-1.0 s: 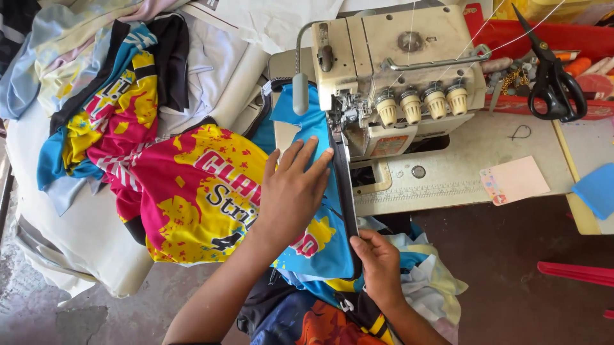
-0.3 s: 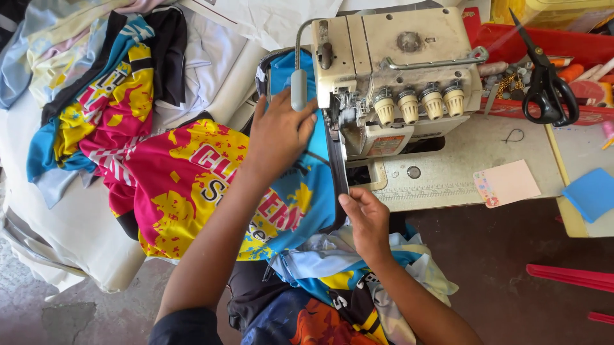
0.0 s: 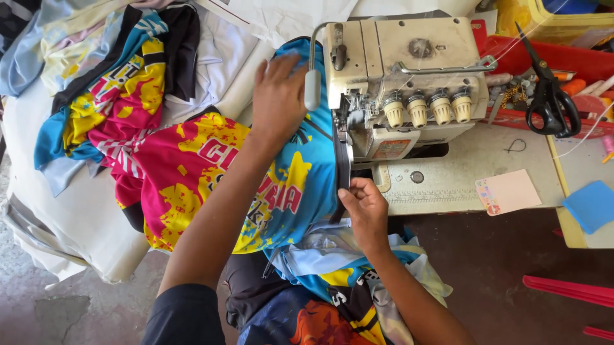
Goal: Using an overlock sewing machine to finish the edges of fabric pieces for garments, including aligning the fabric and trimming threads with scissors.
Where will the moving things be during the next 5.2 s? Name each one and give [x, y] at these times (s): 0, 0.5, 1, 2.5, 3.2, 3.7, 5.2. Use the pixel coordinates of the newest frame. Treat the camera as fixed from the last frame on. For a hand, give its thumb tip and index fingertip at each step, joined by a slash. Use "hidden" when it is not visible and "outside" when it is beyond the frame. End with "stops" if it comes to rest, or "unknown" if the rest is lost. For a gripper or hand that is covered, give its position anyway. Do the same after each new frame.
pink, yellow and blue printed jersey: [230, 182] [245, 179] [236, 175] [231, 167] [212, 182] [205, 185] [214, 187]
black-handled scissors: [546, 88] [546, 88] [546, 88] [546, 88] [540, 84] [549, 85] [377, 302]
left hand: [311, 80]/[315, 71] [330, 166]/[332, 148] [318, 118]/[324, 105] [324, 107]/[323, 89] [259, 135]/[259, 132] [273, 169]/[267, 172] [263, 164]/[257, 160]
right hand: [343, 191]/[344, 187] [354, 221]/[351, 217] [347, 185]/[346, 181] [366, 182]/[359, 188] [556, 105]/[565, 99] [549, 93]/[568, 85] [421, 326]/[386, 329]

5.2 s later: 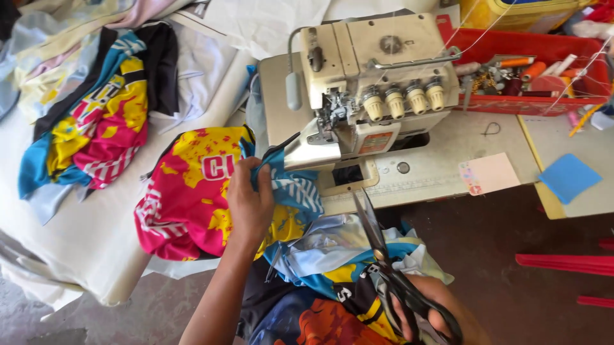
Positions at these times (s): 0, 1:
pink, yellow and blue printed jersey: [221, 195] [241, 214]
black-handled scissors: [391, 278] [517, 209]
left hand: [266, 168]/[259, 165] [261, 231]/[265, 206]
right hand: [433, 300]/[400, 312] [495, 256]/[490, 225]

